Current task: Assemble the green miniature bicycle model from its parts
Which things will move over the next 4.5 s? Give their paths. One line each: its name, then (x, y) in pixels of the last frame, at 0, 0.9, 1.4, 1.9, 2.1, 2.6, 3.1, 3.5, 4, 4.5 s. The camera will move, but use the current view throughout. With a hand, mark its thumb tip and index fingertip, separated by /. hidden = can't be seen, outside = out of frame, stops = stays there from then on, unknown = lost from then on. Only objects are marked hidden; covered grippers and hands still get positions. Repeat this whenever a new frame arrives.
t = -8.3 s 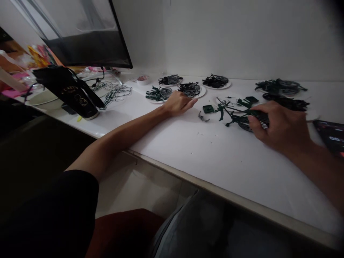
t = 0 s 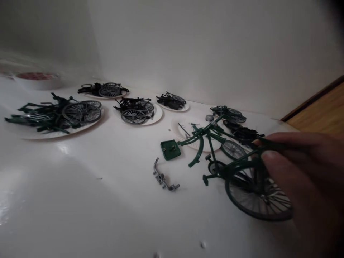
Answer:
green miniature bicycle frame with rear wheel: hidden (232, 193) (247, 206) (241, 200) (236, 205) outside hidden hidden hidden hidden

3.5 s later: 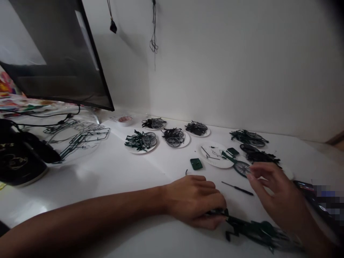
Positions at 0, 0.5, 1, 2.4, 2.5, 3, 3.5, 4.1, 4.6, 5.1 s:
green miniature bicycle frame with rear wheel: (243, 229) (249, 233) (254, 229) (219, 169) (217, 167) (217, 167) (218, 171) stops
small green kickstand piece: hidden hidden hidden (250, 176) (256, 173) (245, 176) (244, 179) (236, 175) stops
left hand: (229, 225)/(219, 211) (226, 223)/(218, 214) (226, 220)/(219, 213) (199, 155)/(198, 165) (197, 155)/(197, 163) (197, 154)/(197, 163) (197, 156)/(199, 165) (199, 157)/(198, 165) stops
right hand: (249, 174)/(250, 169) (234, 160)/(231, 152) (229, 164)/(229, 159) (254, 180)/(259, 179) (257, 178)/(263, 179) (258, 181)/(260, 183) (252, 184)/(252, 184) (250, 189)/(238, 173) unknown

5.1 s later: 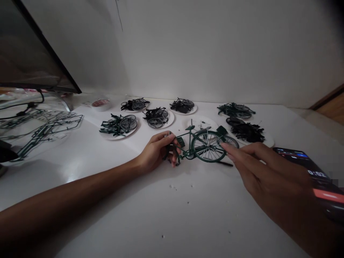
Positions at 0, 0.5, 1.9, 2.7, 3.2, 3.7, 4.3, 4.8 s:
green miniature bicycle frame with rear wheel: (197, 146) (198, 151) (211, 183) (203, 178) (204, 183) (204, 184) (203, 184) (203, 187)
small green kickstand piece: (215, 151) (216, 151) hidden (216, 167) (209, 171) (211, 172) (211, 171) (212, 174)
left hand: (178, 135)/(176, 144) (179, 136)/(177, 145) (196, 181)/(199, 178) (188, 175)/(202, 168) (188, 181)/(203, 170) (187, 180)/(206, 168) (186, 179)/(206, 166) (187, 180)/(207, 171)

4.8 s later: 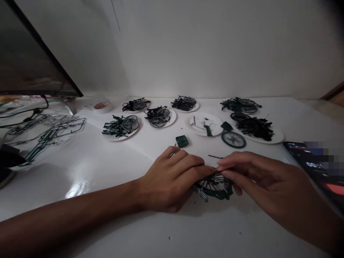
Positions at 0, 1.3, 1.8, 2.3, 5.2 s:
green miniature bicycle frame with rear wheel: (211, 186) (211, 178) (205, 188) (197, 195) (200, 202)
small green kickstand piece: (219, 172) hidden (226, 169) (218, 170) (230, 187)
left hand: (193, 179)/(214, 169) (196, 179)/(210, 164) (212, 175)/(206, 169) (212, 175)/(204, 182) (209, 187)/(200, 187)
right hand: (222, 171)/(219, 169) (224, 182)/(218, 169) (221, 168)/(218, 149) (218, 170)/(216, 170) unknown

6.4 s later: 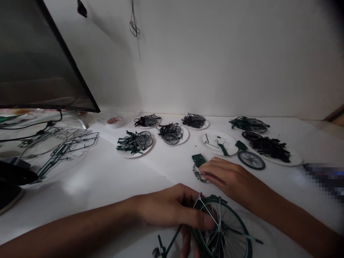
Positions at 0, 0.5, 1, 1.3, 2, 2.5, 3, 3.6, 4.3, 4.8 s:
green miniature bicycle frame with rear wheel: (215, 237) (211, 237) (210, 225) (214, 232) (219, 237) (210, 228) stops
small green kickstand piece: (245, 235) (235, 217) (229, 202) (238, 220) (244, 234) (229, 205) stops
left hand: (221, 228)/(215, 237) (215, 212)/(214, 227) (226, 213)/(218, 211) (223, 231)/(219, 225) (225, 243)/(218, 236) (228, 221)/(216, 214) (230, 220)/(214, 215) (232, 222)/(214, 215) stops
right hand: (206, 173)/(199, 176) (213, 178)/(206, 180) (218, 179)/(214, 187) (219, 180)/(214, 182) (220, 187)/(213, 195) (223, 184)/(224, 190) (242, 186)/(227, 189) (233, 182)/(224, 187) (226, 177)/(221, 178) (223, 177)/(216, 172)

